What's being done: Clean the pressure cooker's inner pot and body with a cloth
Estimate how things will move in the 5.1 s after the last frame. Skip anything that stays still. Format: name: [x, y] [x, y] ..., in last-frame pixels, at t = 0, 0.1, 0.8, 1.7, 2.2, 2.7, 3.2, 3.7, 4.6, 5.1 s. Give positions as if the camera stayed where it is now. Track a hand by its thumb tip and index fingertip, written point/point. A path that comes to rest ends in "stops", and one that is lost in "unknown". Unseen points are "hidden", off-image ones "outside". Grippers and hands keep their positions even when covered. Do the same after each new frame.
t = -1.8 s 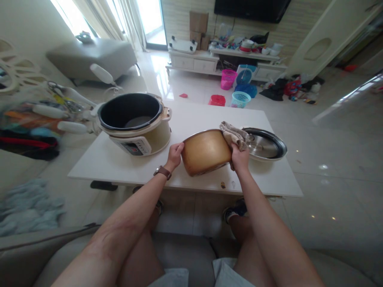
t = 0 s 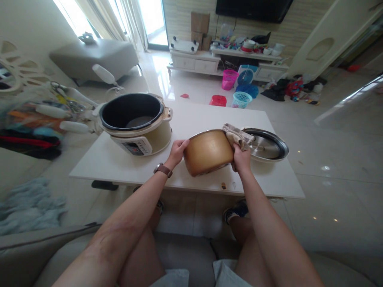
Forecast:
beige patterned cloth: [238, 137] [237, 137] [216, 140] [239, 136] [219, 140] [229, 138] [238, 136] [238, 135] [229, 134] [236, 134]
left hand: [190, 139]/[180, 149] [194, 139]/[183, 148] [197, 139]/[186, 150] [194, 140]/[185, 149] [199, 139]/[189, 149] [196, 140]/[186, 150] [191, 142]/[182, 151] [198, 138]/[187, 149] [199, 139]/[188, 150] [189, 143]/[181, 153]
right hand: [233, 142]/[233, 139] [233, 141]/[233, 139] [216, 156]/[213, 144] [235, 141]/[235, 138] [218, 155]/[216, 145] unknown

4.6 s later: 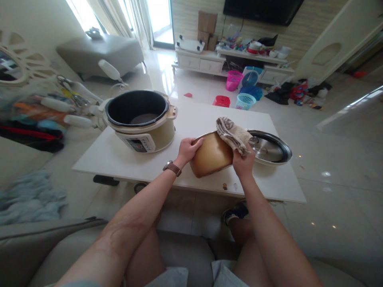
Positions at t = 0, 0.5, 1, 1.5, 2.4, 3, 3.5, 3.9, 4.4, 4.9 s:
beige patterned cloth: [233, 135] [240, 135] [241, 137] [225, 139] [241, 136] [228, 138] [233, 134] [239, 139] [238, 135] [230, 135]
left hand: [203, 138]/[191, 149] [193, 142]/[184, 152] [202, 140]/[191, 148] [205, 140]/[194, 149] [193, 143]/[186, 152] [203, 137]/[191, 147] [197, 139]/[187, 150] [191, 140]/[182, 151] [201, 135]/[187, 147] [200, 137]/[188, 148]
right hand: [232, 146]/[232, 140] [236, 143]/[236, 139] [237, 143]/[236, 140] [224, 153]/[223, 144] [237, 142]/[236, 139] [226, 152]/[225, 143] [232, 145]/[232, 138] [236, 143]/[236, 141] [233, 145]/[231, 140] [230, 146]/[230, 139]

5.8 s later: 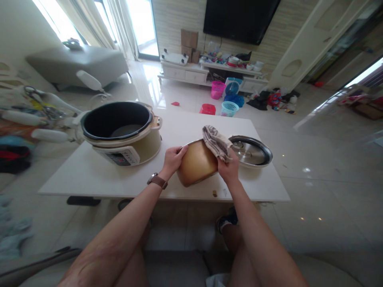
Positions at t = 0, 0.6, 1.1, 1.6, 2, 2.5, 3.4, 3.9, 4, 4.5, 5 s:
beige patterned cloth: [217, 143] [219, 141] [221, 142] [220, 141] [220, 142] [211, 145] [222, 142] [210, 147] [207, 149] [218, 142] [220, 142]
left hand: [187, 146]/[177, 157] [185, 147]/[176, 158] [179, 149]/[171, 159] [184, 147]/[175, 157] [184, 147]/[175, 157] [185, 148]/[176, 159] [181, 147]/[171, 156] [187, 147]/[176, 158] [187, 148]/[176, 158] [178, 150]/[169, 161] [186, 149]/[174, 158]
right hand: [217, 154]/[215, 147] [219, 150]/[218, 146] [219, 150]/[218, 145] [219, 150]/[218, 144] [219, 150]/[217, 145] [212, 157]/[210, 154] [220, 149]/[219, 145] [209, 160]/[207, 152] [206, 164]/[203, 154] [217, 150]/[216, 146] [218, 149]/[216, 144]

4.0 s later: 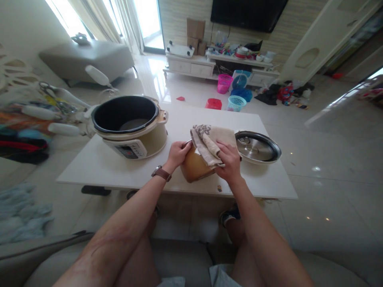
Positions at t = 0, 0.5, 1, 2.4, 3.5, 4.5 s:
beige patterned cloth: [212, 143] [224, 137] [226, 137] [227, 137] hidden [222, 137]
left hand: [192, 142]/[182, 152] [183, 145]/[175, 155] [191, 144]/[180, 152] stops
right hand: [211, 159]/[208, 148] [222, 145]/[222, 141] stops

